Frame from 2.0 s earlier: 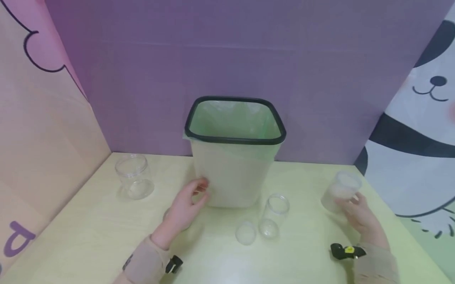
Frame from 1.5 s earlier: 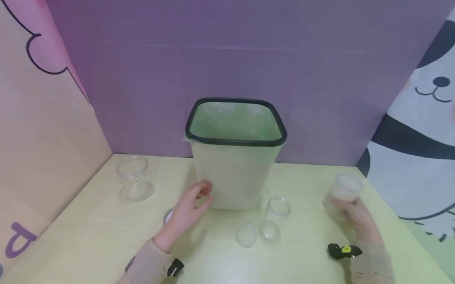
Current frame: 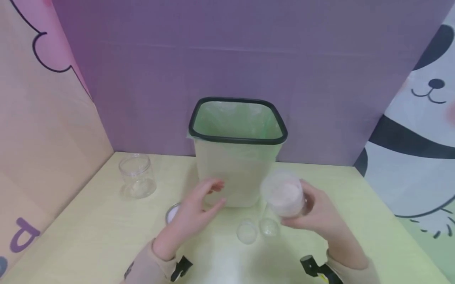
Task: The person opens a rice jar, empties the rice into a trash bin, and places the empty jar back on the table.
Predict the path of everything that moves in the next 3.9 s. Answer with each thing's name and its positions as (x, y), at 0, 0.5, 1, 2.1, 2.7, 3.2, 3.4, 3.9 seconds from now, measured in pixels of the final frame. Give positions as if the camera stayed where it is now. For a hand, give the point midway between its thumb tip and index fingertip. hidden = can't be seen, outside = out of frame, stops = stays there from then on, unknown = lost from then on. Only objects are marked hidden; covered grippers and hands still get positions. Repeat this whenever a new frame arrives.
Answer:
clear plastic rice jar: (286, 196) (256, 220) (246, 225) (244, 227) (240, 229) (238, 221) stops
clear plastic jar lid: (281, 188) (245, 212) (232, 217) (229, 216) (226, 216) (223, 209) stops
left hand: (225, 191) (231, 193) (242, 208) (237, 213) (231, 213) (227, 203) (228, 201) (228, 207)
right hand: (282, 202) (255, 227) (245, 230) (239, 232) (234, 232) (237, 225) stops

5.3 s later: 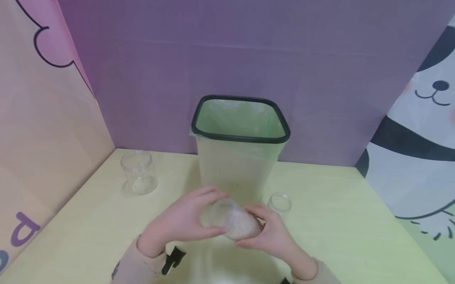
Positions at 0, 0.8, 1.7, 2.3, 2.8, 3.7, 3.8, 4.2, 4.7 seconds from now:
clear plastic jar lid: (223, 213) (223, 210) (228, 205) (223, 208) stops

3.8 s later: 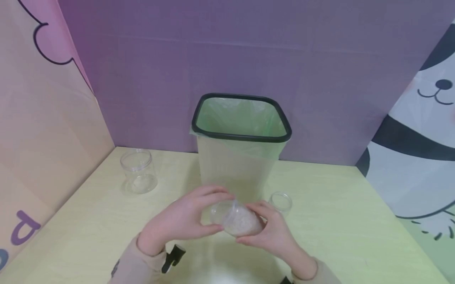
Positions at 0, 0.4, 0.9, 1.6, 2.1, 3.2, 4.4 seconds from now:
left hand: (229, 213) (233, 205) (230, 211) (231, 202) (229, 212) (230, 204) (227, 208)

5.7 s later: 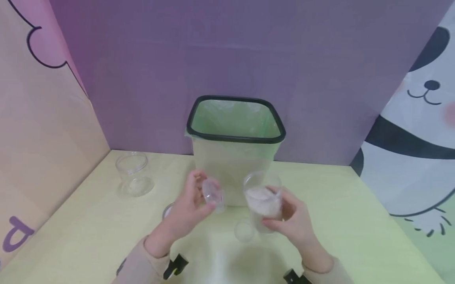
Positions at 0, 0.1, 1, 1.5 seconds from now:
clear plastic rice jar: (264, 201) (273, 196) (343, 173) (364, 172)
clear plastic jar lid: (213, 195) (216, 195) (248, 225) (287, 252)
left hand: (215, 189) (217, 191) (254, 225) (293, 252)
right hand: (265, 205) (273, 200) (343, 171) (366, 170)

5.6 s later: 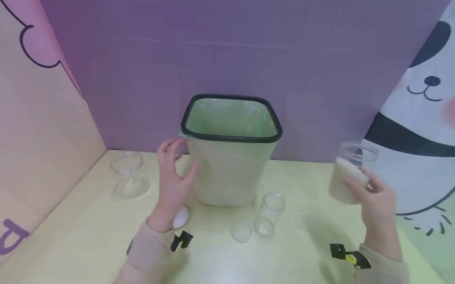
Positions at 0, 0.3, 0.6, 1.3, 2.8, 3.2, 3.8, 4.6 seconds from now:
clear plastic rice jar: (351, 174) (345, 174) (336, 173) (324, 148) (298, 116) (297, 113) (295, 111) (292, 111)
left hand: (193, 151) (193, 144) (196, 143) stops
right hand: (352, 171) (346, 171) (338, 170) (324, 146) (304, 119) (302, 117) (301, 115) (299, 114)

